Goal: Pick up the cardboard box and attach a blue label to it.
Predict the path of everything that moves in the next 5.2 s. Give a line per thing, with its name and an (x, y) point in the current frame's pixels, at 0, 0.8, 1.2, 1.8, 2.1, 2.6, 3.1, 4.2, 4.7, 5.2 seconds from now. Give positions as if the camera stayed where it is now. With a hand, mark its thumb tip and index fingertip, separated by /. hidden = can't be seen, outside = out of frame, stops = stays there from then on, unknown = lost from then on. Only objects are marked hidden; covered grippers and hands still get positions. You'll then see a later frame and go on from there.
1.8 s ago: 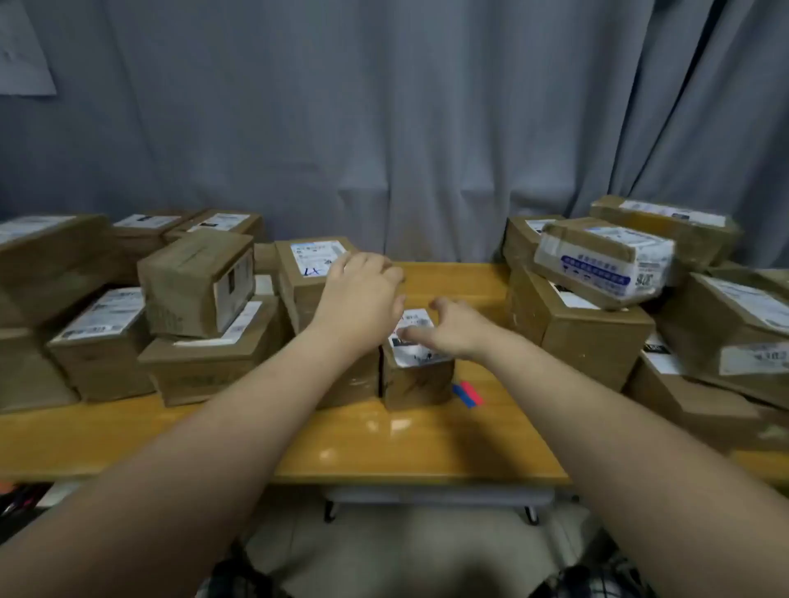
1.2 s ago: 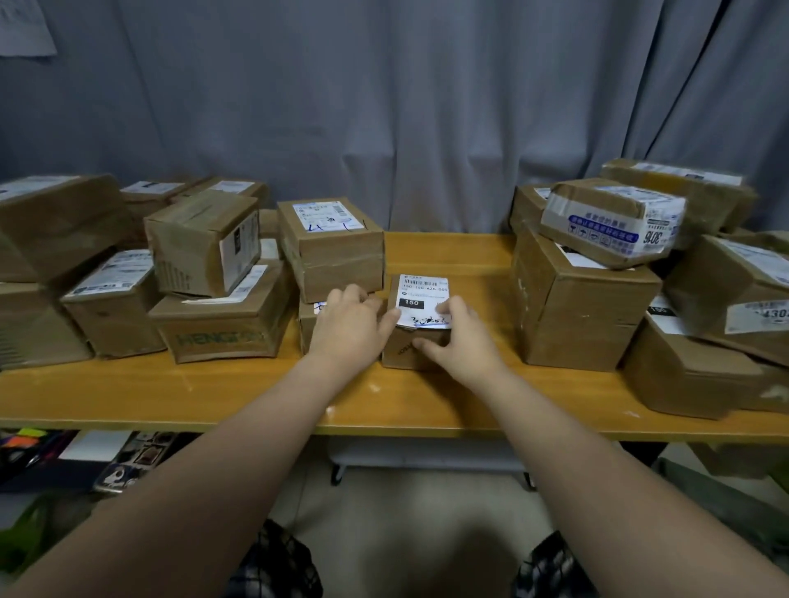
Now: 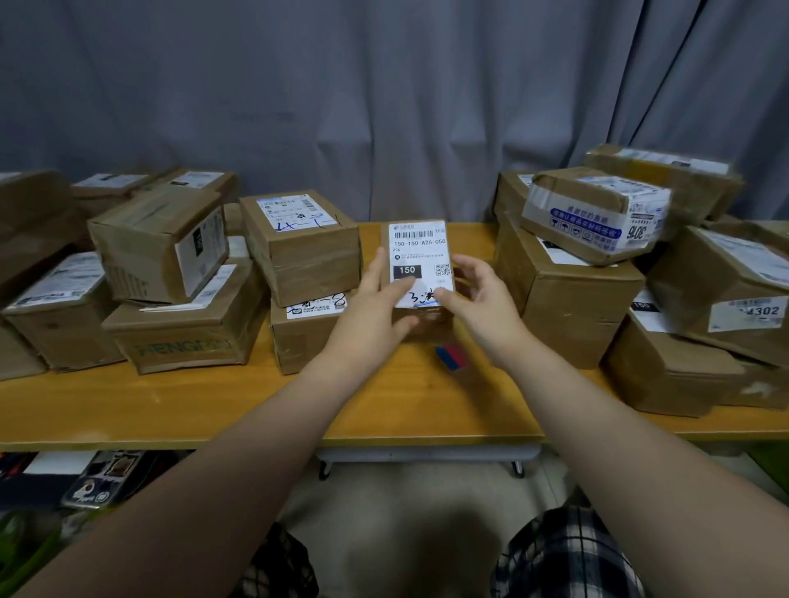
small cardboard box with 150 shipping label: (418, 271) (397, 301) (400, 312) stops
pad of blue and pink sticky labels: (451, 358) (436, 345) (465, 368) (435, 287) (413, 269) (419, 281) (421, 273) (413, 275) (414, 283) (414, 275)
left hand: (411, 312)/(409, 271) (385, 314)/(389, 289) (403, 340)/(405, 312) (431, 285)/(429, 280) (408, 263)/(408, 253) (424, 281)/(425, 262) (424, 276)/(423, 264) (419, 285)/(415, 288) (409, 271)/(411, 274) (422, 282)/(417, 285)
right hand: (435, 291)/(447, 257) (434, 362)/(442, 332) (465, 383)/(470, 366) (438, 291)/(442, 284) (428, 283)/(420, 276) (426, 285)/(427, 290) (432, 280)/(424, 283) (427, 281)/(414, 285) (429, 284)/(415, 291) (419, 274)/(415, 283)

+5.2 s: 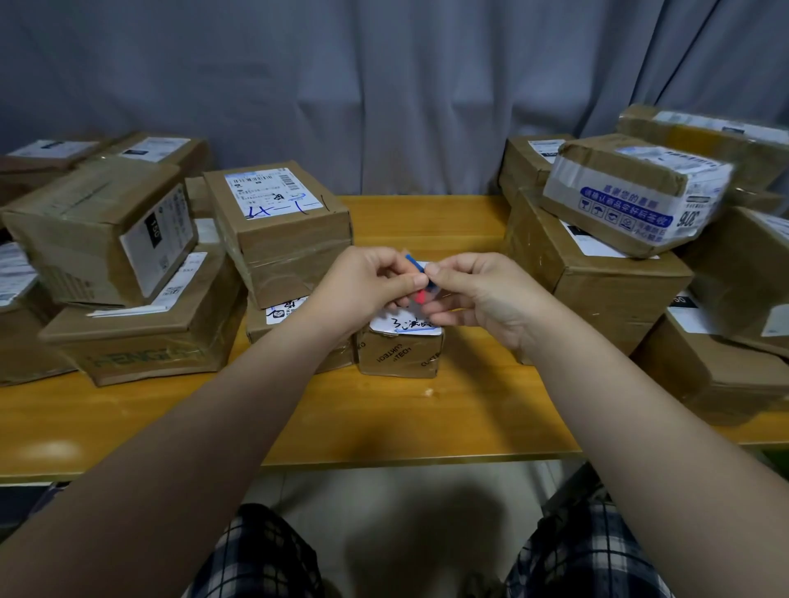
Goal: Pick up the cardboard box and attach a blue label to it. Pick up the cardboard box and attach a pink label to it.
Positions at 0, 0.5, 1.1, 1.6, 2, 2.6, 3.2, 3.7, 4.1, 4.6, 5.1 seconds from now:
small cardboard box with 150 shipping label: (401, 325) (401, 325) (401, 325) (401, 325) (401, 325) (423, 299) (423, 291) (423, 292) (420, 293) (444, 202) (424, 200)
pad of blue and pink sticky labels: (422, 280) (425, 286) (457, 336) stops
blue sticky label: hidden hidden (403, 268) (420, 267) (451, 257) (438, 270) (439, 269) (449, 270) (436, 269) (467, 187) (442, 184)
left hand: (427, 280)/(422, 284) (409, 266)/(409, 276) (384, 261)/(384, 274) (405, 255)/(406, 259) (423, 299)/(414, 261) (445, 305)/(428, 236) (439, 308)/(434, 259) (441, 310)/(438, 262) (434, 310)/(408, 274) (429, 199)/(420, 168) (391, 172)/(383, 166)
right hand: (424, 270)/(418, 281) (432, 282)/(434, 287) (471, 319)/(473, 319) (421, 276)/(427, 261) (448, 256)/(458, 254) (442, 268)/(445, 269) (446, 267)/(459, 266) (439, 265)/(469, 259) (449, 273)/(460, 264) (434, 225)/(470, 193) (422, 193)/(449, 202)

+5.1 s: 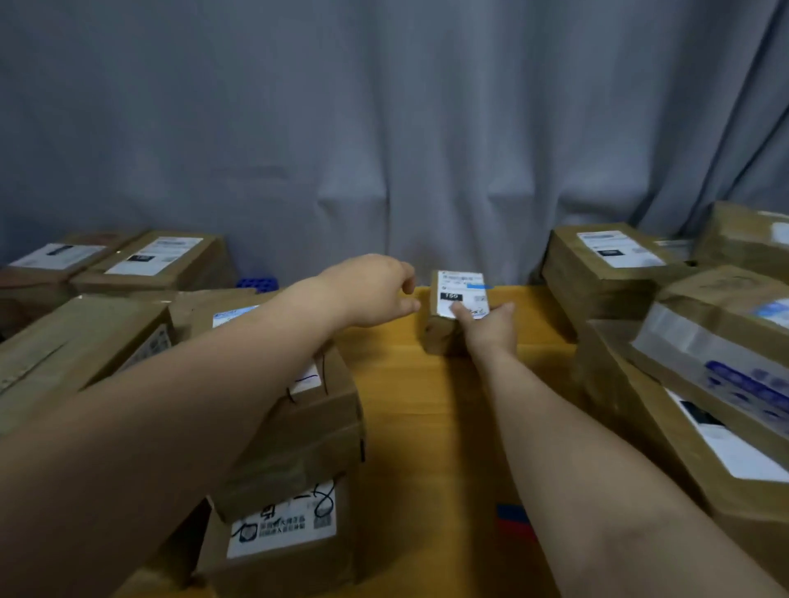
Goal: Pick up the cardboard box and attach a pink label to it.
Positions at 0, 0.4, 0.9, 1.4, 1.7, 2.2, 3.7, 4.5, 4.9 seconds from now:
small cardboard box with 150 shipping label: (456, 311) (435, 302) (447, 335) stops
cardboard box marked 4-17: (286, 407) (286, 407) (274, 411) (360, 302) (421, 340) (413, 463) (406, 506) stops
pad of blue and pink sticky labels: (515, 520) (515, 520) (515, 520) (515, 520) (515, 520) (515, 520) (446, 438) (438, 455) (430, 466)
blue sticky label: (476, 286) hidden hidden hidden hidden (463, 311) stops
left hand: (419, 297)/(409, 284) (405, 289)/(394, 280) (264, 351)/(216, 307) (344, 407)/(263, 305) (405, 433)/(340, 340) (420, 442)/(394, 390) (460, 476)/(444, 425) (432, 434)/(429, 428) (442, 472)/(422, 479)
right hand: (455, 303)/(486, 309) (429, 272)/(456, 264) (304, 357)/(347, 360) (401, 373)/(444, 330) (454, 407)/(488, 353) (471, 443)/(462, 461) (452, 427)/(436, 412) (441, 437)/(428, 408) (431, 449)/(413, 422)

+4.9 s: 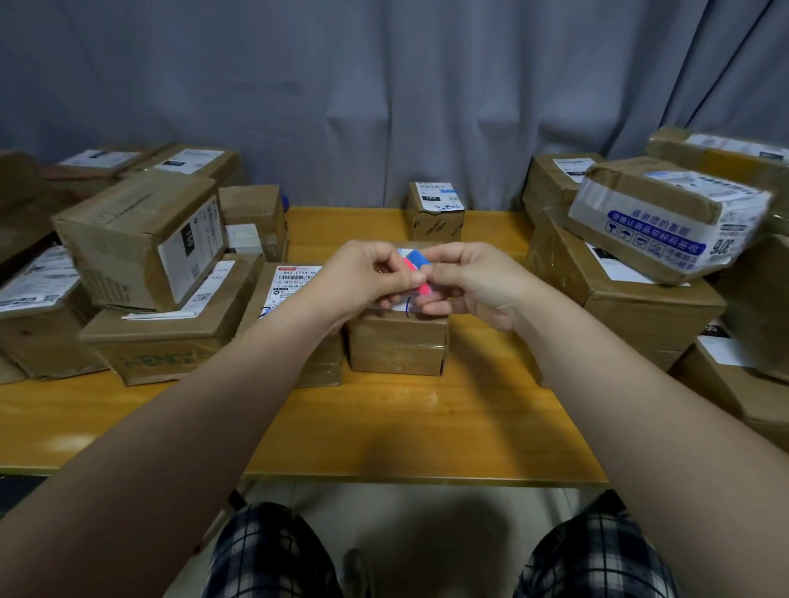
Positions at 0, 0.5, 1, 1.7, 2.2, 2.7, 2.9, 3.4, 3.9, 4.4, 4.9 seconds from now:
cardboard box marked 4-17: (399, 316) (399, 316) (399, 316) (399, 316) (399, 316) (409, 304) (409, 303) (405, 305) (408, 306) (393, 199) (382, 212)
pad of blue and pink sticky labels: (418, 270) (420, 268) (470, 294) (464, 319) (460, 335) stops
pink sticky label: hidden hidden (400, 261) (410, 255) (440, 258) (430, 271) (428, 279) (429, 285) (426, 287) (420, 202) (398, 202)
left hand: (425, 279)/(412, 283) (414, 263)/(412, 274) (390, 243)/(381, 263) (398, 246)/(391, 256) (418, 300)/(401, 264) (430, 293)/(394, 260) (420, 293)/(402, 266) (418, 292)/(426, 275) (417, 299)/(401, 271) (389, 257)/(368, 187) (371, 211)/(367, 203)
right hand: (419, 273)/(407, 262) (414, 273)/(407, 261) (471, 295)/(477, 269) (409, 259)/(417, 252) (434, 262)/(443, 258) (433, 269)/(438, 276) (432, 277)/(443, 279) (434, 276)/(446, 281) (443, 279)/(465, 266) (420, 219)/(435, 191) (404, 205)/(415, 203)

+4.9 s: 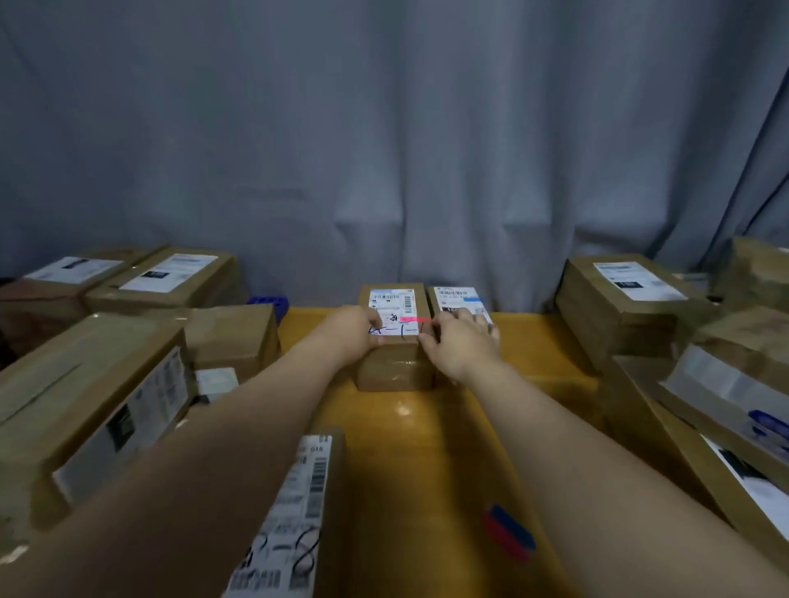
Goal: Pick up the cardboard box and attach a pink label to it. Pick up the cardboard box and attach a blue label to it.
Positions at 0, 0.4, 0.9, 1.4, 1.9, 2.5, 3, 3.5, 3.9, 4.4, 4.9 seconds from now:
cardboard box marked 4-17: (394, 335) (401, 315) stops
cardboard box with red-logo shipping label: (290, 524) (290, 524) (290, 524) (286, 541) (409, 431) (413, 521) (418, 551) outside stops
pad of blue and pink sticky labels: (509, 533) (509, 533) (509, 533) (509, 533) (509, 533) (509, 533) (498, 530) (493, 505) (425, 549) (430, 553) (422, 587)
pink sticky label: (414, 321) (415, 300) stops
left hand: (382, 336)/(377, 323) (388, 310)/(384, 299) (378, 298)/(363, 277) (272, 526)/(232, 521) (356, 526)/(328, 433) (406, 507)/(352, 408) (392, 516)/(379, 466) (396, 527)/(393, 481) (443, 562)/(429, 489) (418, 539)/(428, 498) (430, 570)/(423, 560)
right hand: (422, 328)/(435, 321) (433, 341)/(444, 308) (423, 311)/(431, 277) (302, 553)/(339, 519) (430, 527)/(471, 437) (459, 476)/(462, 465) (502, 537)/(525, 516) (500, 503)/(501, 484) (446, 534)/(424, 505) (449, 539)/(417, 526) (425, 560)/(414, 539)

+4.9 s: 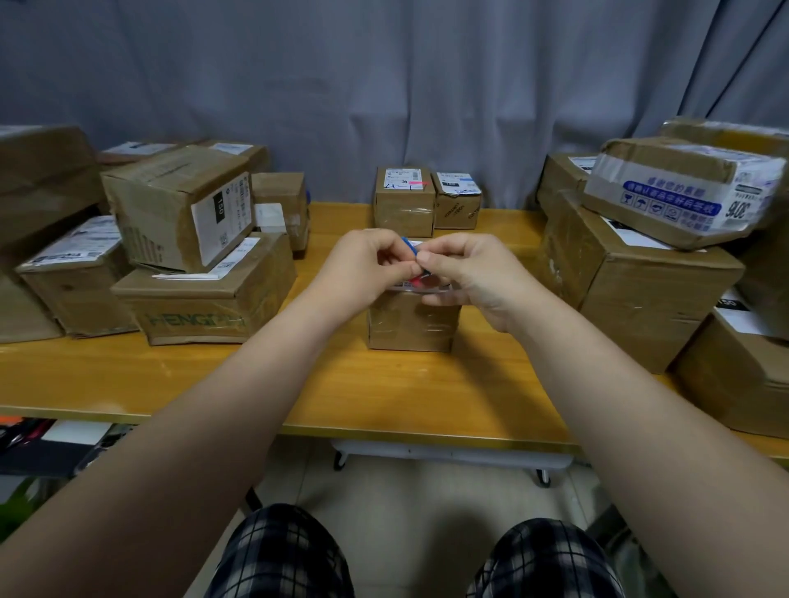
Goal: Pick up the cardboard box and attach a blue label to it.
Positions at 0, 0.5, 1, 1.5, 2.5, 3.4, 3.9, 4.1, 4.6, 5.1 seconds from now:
cardboard box with red-logo shipping label: (413, 301) (413, 301) (413, 301) (413, 301) (414, 290) (403, 249) (403, 248) (400, 246) (365, 245) (336, 198)
pad of blue and pink sticky labels: (414, 261) (415, 261) (471, 248) (462, 330) stops
blue sticky label: hidden hidden (399, 233) (419, 242) (438, 235) (432, 208) (425, 210) (418, 206) (383, 206) (348, 172)
left hand: (419, 266)/(416, 264) (412, 259)/(417, 259) (376, 225)/(384, 238) (401, 220)/(401, 235) (411, 227)/(378, 225) (422, 200)/(386, 189) (411, 199)/(381, 189) (400, 196)/(370, 187) (388, 257)/(372, 225) (352, 202)/(344, 189)
right hand: (417, 256)/(411, 255) (412, 260)/(411, 258) (487, 242)/(476, 232) (462, 230)/(465, 222) (438, 232)/(443, 241) (435, 205)/(442, 206) (424, 200)/(453, 194) (433, 201)/(465, 192) (388, 233)/(396, 236) (415, 214)/(412, 180)

